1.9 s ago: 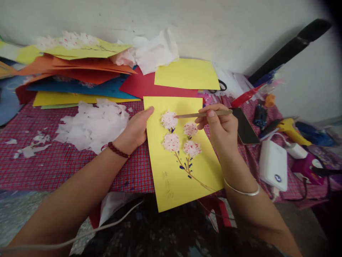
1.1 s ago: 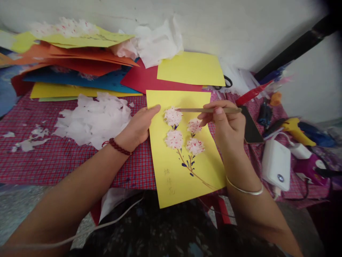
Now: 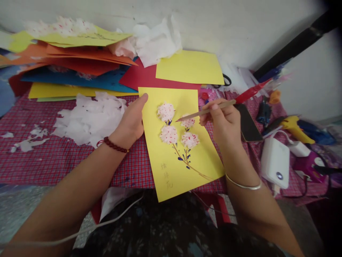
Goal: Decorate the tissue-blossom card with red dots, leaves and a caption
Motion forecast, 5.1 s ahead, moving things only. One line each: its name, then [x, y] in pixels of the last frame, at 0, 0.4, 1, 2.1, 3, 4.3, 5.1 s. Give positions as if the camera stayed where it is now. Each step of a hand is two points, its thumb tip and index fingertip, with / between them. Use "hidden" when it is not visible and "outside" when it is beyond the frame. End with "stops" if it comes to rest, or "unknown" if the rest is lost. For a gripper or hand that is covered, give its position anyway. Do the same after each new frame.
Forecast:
metal tweezers: [206, 111] [199, 113] [220, 109] [206, 114] [216, 111] [213, 113] [212, 113]
left hand: [147, 94]/[154, 94] [149, 94]/[155, 94] [151, 98]/[152, 100] [150, 97]/[151, 99] [148, 98]/[152, 96] [155, 102]/[157, 100] [151, 99]/[155, 98]
right hand: [212, 103]/[204, 110] [205, 106]/[197, 111] [225, 97]/[217, 108] [208, 108]/[202, 113] [214, 103]/[209, 112] [213, 104]/[207, 112] [212, 106]/[207, 112]

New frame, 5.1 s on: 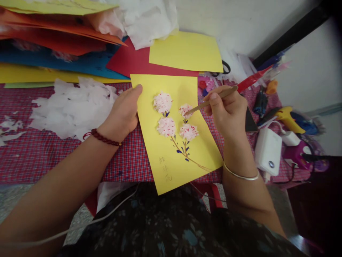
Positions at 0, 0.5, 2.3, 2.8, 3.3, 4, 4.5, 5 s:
yellow card with tissue blossoms: [173, 132] [175, 131] [164, 111] [177, 93] [178, 100] [182, 116] [192, 124] [126, 61]
metal tweezers: [211, 101] [220, 97] hidden hidden hidden hidden hidden [216, 88]
right hand: [211, 93]/[205, 101] [222, 87]/[209, 96] [226, 80]/[216, 80] [236, 73]/[229, 75] [222, 74]/[222, 85] [236, 80]/[231, 87] unknown

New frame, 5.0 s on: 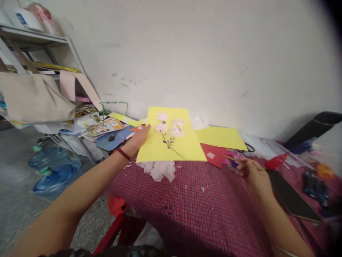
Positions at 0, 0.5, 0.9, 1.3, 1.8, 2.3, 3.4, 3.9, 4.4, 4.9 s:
yellow card with tissue blossoms: [185, 142] [161, 117] [161, 123] stops
metal tweezers: [239, 161] [237, 162] [234, 163] [232, 163] [233, 163] [237, 162] [213, 170] [212, 168] [213, 168] [218, 164]
small square of white tissue: [211, 155] [211, 155] [211, 155] [211, 155] [211, 155] [211, 156] [204, 170] [205, 174] [204, 175] [192, 151]
right hand: [246, 159]/[241, 161] [241, 159]/[236, 161] [239, 159]/[235, 161] [236, 160]/[231, 162] [233, 159]/[227, 160] [234, 159]/[228, 160] [206, 174]/[208, 178] [206, 175]/[208, 179] [207, 174]/[210, 178] [212, 174]/[211, 169]

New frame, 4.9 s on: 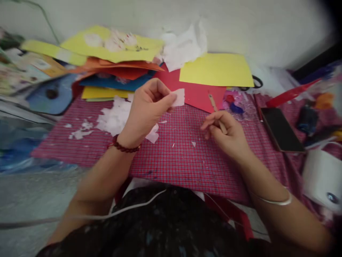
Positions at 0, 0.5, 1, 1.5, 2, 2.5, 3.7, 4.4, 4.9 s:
metal tweezers: [217, 113] [225, 114] [225, 113] [221, 116] [216, 121] [217, 118] [204, 127] [207, 122] [204, 124]
tiny white tissue scrap: [193, 143] [193, 143] [193, 143] [193, 143] [187, 147] [193, 142] [198, 138] [199, 129] [196, 131]
left hand: [175, 96]/[165, 99] [129, 104]/[131, 98] [192, 143]/[190, 144] [191, 134]/[191, 137] [184, 145]/[191, 144] [191, 142]/[191, 144] [198, 137]/[194, 140] [196, 131]/[196, 139] [194, 133]/[193, 136]
right hand: [206, 127]/[205, 121] [235, 109]/[219, 103] [243, 105]/[219, 110] [220, 114]/[209, 115] [211, 118]/[203, 119] [214, 119]/[203, 119] [198, 134]/[198, 137] [201, 129]/[200, 133] [197, 134]/[195, 134]

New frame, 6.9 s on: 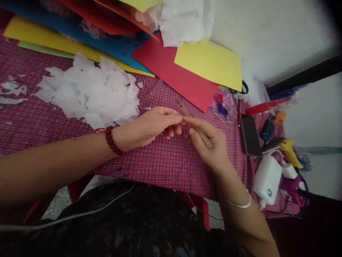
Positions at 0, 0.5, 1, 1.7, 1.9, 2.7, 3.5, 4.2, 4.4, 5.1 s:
metal tweezers: [196, 126] [197, 128] [199, 119] [200, 119] [200, 119] [196, 111] [200, 111] [202, 113] [201, 114] [199, 112]
left hand: [179, 120]/[180, 131] [179, 122]/[179, 131] [182, 121]/[174, 129] [134, 77]/[135, 89] [143, 85]/[142, 96] outside [113, 103]/[111, 103] [120, 78]/[120, 82] outside/[2, 56] [61, 113]/[63, 59]
right hand: [190, 132]/[180, 120] [190, 131]/[181, 121] [194, 122]/[187, 117] [195, 120]/[187, 118] [195, 121]/[187, 119] [205, 114]/[201, 113] [206, 115]/[201, 113] [206, 116]/[200, 117] stops

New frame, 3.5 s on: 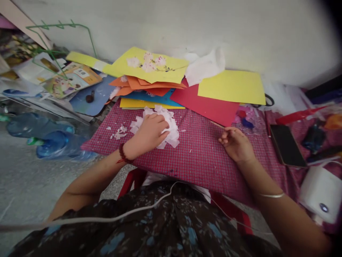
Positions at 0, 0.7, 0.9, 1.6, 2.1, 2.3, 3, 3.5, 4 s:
left hand: [168, 131]/[166, 131] [171, 117]/[171, 119] [128, 117]/[128, 118] [141, 138]/[144, 112] [157, 123]/[164, 121] [166, 123]/[172, 124] [141, 132]/[148, 123] [142, 128]/[142, 129] [166, 115]/[170, 116]

